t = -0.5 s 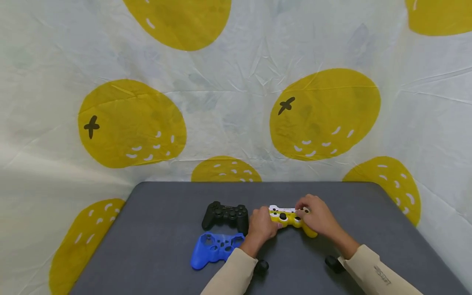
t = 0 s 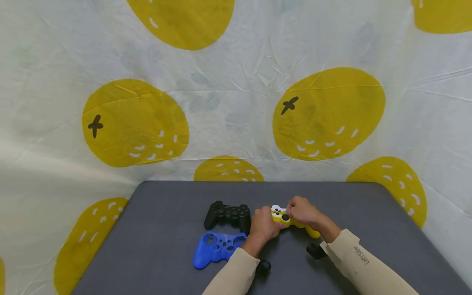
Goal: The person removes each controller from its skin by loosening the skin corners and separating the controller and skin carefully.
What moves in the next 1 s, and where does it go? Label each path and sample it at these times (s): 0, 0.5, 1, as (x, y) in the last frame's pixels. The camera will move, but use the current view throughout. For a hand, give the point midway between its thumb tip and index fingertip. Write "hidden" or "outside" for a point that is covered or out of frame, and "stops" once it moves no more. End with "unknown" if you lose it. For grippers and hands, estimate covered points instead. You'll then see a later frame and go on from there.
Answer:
right hand: (296, 216) (293, 222) (310, 224)

